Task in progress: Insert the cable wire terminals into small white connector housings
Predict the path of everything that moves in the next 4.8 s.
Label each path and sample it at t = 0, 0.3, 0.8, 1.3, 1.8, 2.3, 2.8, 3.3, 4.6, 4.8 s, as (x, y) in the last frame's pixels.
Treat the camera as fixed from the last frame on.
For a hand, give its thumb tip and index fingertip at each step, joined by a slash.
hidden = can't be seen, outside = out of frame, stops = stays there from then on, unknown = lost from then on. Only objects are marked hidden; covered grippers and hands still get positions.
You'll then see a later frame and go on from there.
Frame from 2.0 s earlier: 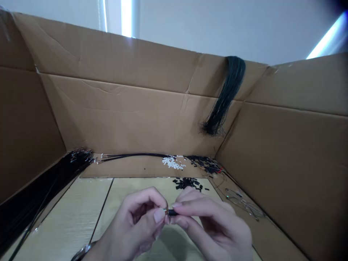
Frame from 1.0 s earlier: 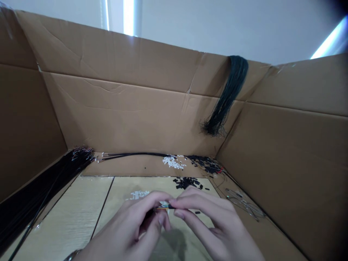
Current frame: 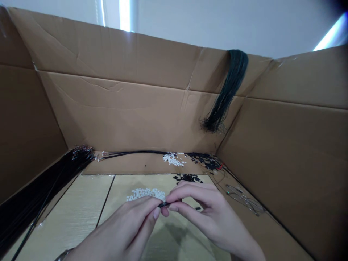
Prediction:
black cable with colored wire ends: (161, 206) (161, 205) (163, 204) (161, 203) (161, 201) (159, 202) (170, 194) (155, 199) (163, 203) (162, 202)
short black sleeve: (198, 209) (198, 209) (198, 209) (198, 209) (198, 209) (198, 209) (198, 209) (198, 209) (168, 204) (168, 202)
left hand: (160, 220)/(171, 216) (163, 220)/(172, 224) (157, 219)/(163, 221) (157, 216)/(162, 221) (158, 210)/(161, 219) (169, 204)/(168, 213) (173, 197)/(176, 213) (164, 198)/(173, 209) (160, 201)/(166, 222) (160, 200)/(164, 221)
right hand: (172, 204)/(163, 205) (168, 201)/(165, 208) (173, 204)/(165, 198) (164, 197)/(167, 214) (166, 201)/(162, 207) (172, 193)/(176, 205) (182, 187)/(179, 190) (195, 206)/(197, 211) (172, 207)/(168, 207) (171, 206)/(164, 206)

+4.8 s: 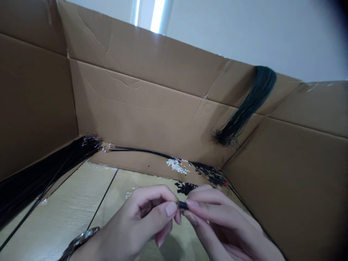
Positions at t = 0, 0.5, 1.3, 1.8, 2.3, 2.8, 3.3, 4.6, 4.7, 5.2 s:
black cable with colored wire ends: (176, 204) (162, 208) (164, 207) (157, 205) (165, 211) (164, 210) (158, 217) (192, 247) (192, 247) (186, 240)
short black sleeve: (183, 205) (179, 205) (177, 207) (163, 203) (170, 211) (165, 207) hidden (192, 231) (192, 223) (183, 210)
left hand: (176, 202)/(176, 224) (173, 210)/(174, 225) (173, 208)/(170, 231) (163, 215)/(170, 172) (166, 218)/(156, 245) (170, 215)/(164, 228) (163, 219)/(154, 241) unknown
right hand: (185, 210)/(186, 208) (185, 209)/(182, 209) (185, 210)/(178, 208) (170, 206)/(162, 206) (175, 208)/(171, 216) (174, 201)/(170, 206) (167, 208)/(170, 215) (190, 206)/(203, 221) (189, 201)/(198, 215) (178, 215)/(171, 222)

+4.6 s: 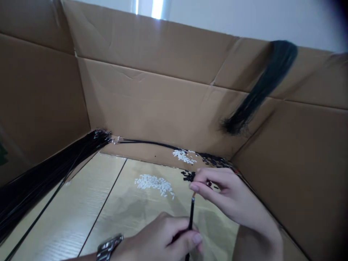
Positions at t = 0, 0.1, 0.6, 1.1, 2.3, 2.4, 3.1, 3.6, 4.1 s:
black cable with colored wire ends: (191, 216) (194, 219) (191, 218) (180, 197) (171, 206) (171, 208) (167, 205) (162, 212) (163, 210)
short black sleeve: (192, 203) (194, 199) (187, 193) (175, 189) (164, 199) (164, 200) hidden hidden hidden
right hand: (191, 183)/(204, 197) (190, 178)/(199, 192) (182, 197)/(177, 203) (175, 194)/(171, 193) (166, 203)/(160, 200) (167, 204)/(161, 205) (167, 204)/(164, 203) (161, 209)/(162, 217) (161, 211)/(162, 215)

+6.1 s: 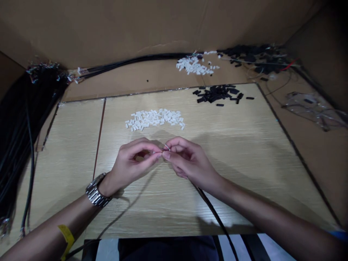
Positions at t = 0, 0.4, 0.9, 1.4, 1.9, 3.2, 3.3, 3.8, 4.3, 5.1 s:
black cable with colored wire ends: (170, 151) (177, 158) (173, 150) (176, 156) (183, 156) (180, 152) (180, 152) (180, 153) (181, 153) (179, 157)
small white connector housing: hidden hidden hidden (158, 149) (164, 154) (166, 157) stops
left hand: (162, 156)/(162, 154) (162, 157)/(162, 155) (162, 156)/(162, 154) (158, 149)/(164, 147) (165, 157)/(167, 152) (166, 160)/(167, 157) (166, 159)/(167, 156) (167, 161)/(167, 157) stops
right hand: (161, 156)/(166, 152) (170, 143)/(172, 149) (165, 154)/(167, 155) (164, 158)/(164, 159) (172, 160)/(174, 160) (170, 159)/(176, 163) (170, 158)/(176, 161) (171, 154)/(176, 161) (171, 155)/(179, 162) (170, 158)/(176, 165)

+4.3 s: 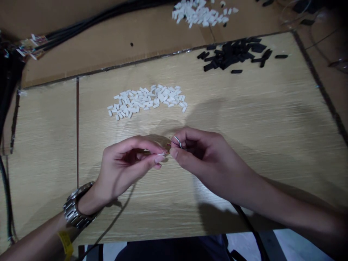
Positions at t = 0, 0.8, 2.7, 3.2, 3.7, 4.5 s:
black cable with colored wire ends: (181, 146) (179, 151) (177, 149) (174, 144) (177, 150) (175, 146)
right hand: (168, 151)/(179, 160) (166, 154)/(176, 163) (167, 151)/(166, 154) (166, 146)/(163, 143) (160, 152)/(174, 164) (161, 147)/(168, 155)

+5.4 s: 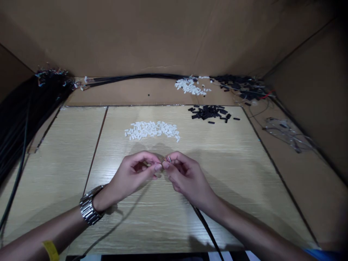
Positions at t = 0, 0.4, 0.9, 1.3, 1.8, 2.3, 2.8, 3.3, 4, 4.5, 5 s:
black cable with colored wire ends: (170, 162) (172, 163) (174, 165) (178, 167) (179, 171) (178, 172) (178, 172) (177, 175) (174, 169) (173, 166) (172, 167)
small white connector housing: hidden hidden (156, 162) (158, 164) (158, 168) (158, 168) (158, 168) (159, 171) (157, 166) stops
left hand: (161, 168)/(161, 166) (161, 167)/(159, 166) (159, 169)/(160, 164) (158, 169)/(160, 161) (158, 172)/(159, 167) (159, 172)/(159, 167) (160, 172)/(159, 168) (159, 175)/(159, 170) (160, 172)/(158, 167) stops
right hand: (162, 162)/(166, 168) (164, 163)/(167, 168) (163, 166)/(168, 172) (167, 167)/(176, 172) (168, 170)/(176, 176) (167, 170)/(178, 177) (167, 170)/(175, 176) (165, 174)/(170, 179) (164, 169)/(168, 170) stops

